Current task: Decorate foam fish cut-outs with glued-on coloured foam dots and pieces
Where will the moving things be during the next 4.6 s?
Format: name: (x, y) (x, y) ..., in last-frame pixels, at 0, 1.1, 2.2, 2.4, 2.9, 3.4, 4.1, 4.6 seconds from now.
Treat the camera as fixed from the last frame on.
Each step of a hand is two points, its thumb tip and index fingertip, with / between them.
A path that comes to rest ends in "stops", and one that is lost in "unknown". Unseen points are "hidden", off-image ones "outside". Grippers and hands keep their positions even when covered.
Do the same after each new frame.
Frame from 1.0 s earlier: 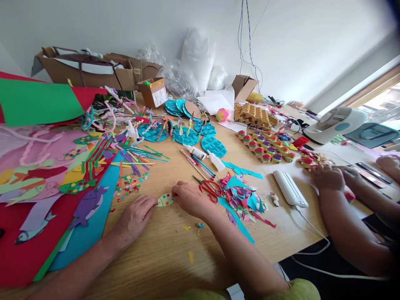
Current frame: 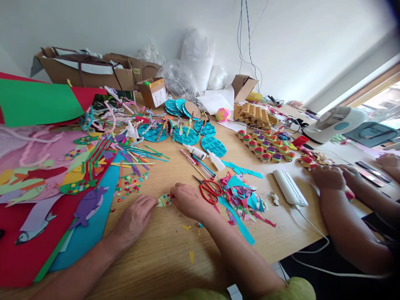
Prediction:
left hand: (153, 205)/(158, 208) (152, 205)/(158, 208) (151, 206)/(159, 207) (153, 205)/(159, 206) (149, 202)/(150, 200) (147, 202)/(150, 198) (148, 201)/(151, 199) (165, 200)/(166, 201)
right hand: (176, 199)/(173, 201) (175, 199)/(171, 201) (179, 195)/(175, 199) (195, 192)/(191, 196) (205, 243)/(199, 244) (232, 193)/(229, 192) (227, 179)/(224, 182) (240, 177)/(237, 179)

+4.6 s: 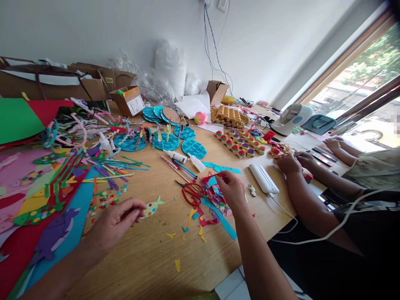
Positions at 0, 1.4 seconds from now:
red foam strip: (209, 178) (179, 266)
left hand: (143, 211)/(146, 212) (176, 247)/(181, 251)
right hand: (217, 176)/(216, 178) (204, 202)/(199, 202)

